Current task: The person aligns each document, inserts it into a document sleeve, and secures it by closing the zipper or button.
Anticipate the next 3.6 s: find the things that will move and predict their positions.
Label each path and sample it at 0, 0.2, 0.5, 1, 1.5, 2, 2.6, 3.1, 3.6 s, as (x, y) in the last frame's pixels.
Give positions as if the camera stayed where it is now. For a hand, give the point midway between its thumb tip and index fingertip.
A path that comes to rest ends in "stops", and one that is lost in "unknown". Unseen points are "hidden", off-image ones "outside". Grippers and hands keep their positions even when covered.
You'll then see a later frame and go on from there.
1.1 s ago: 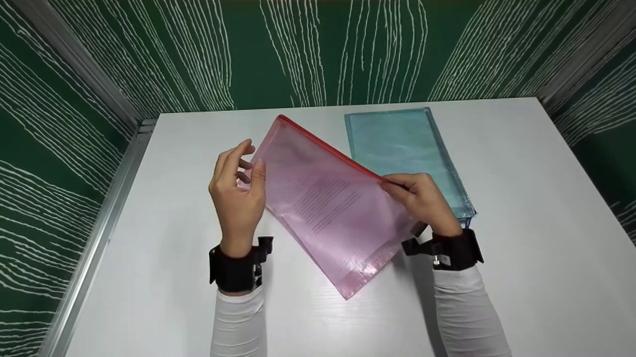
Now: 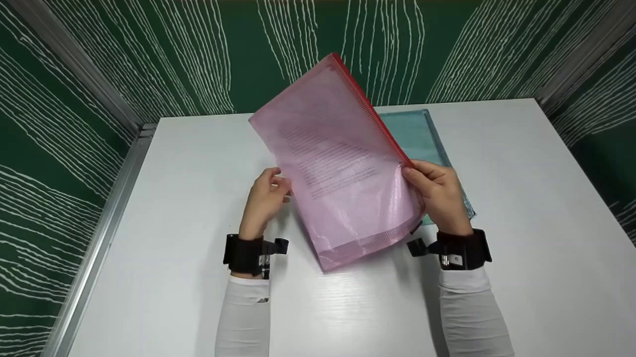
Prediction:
pink zippered document sleeve with paper inside: (338, 164) (336, 150) (333, 144) (315, 146) (307, 158) (301, 164) (294, 171) (291, 176) hidden
left hand: (299, 172) (298, 167) (292, 164) (272, 160) (263, 159) (259, 158) (259, 163) (259, 167) unknown
right hand: (414, 165) (417, 160) (414, 158) (394, 166) (380, 170) (371, 175) (360, 185) (357, 190) unknown

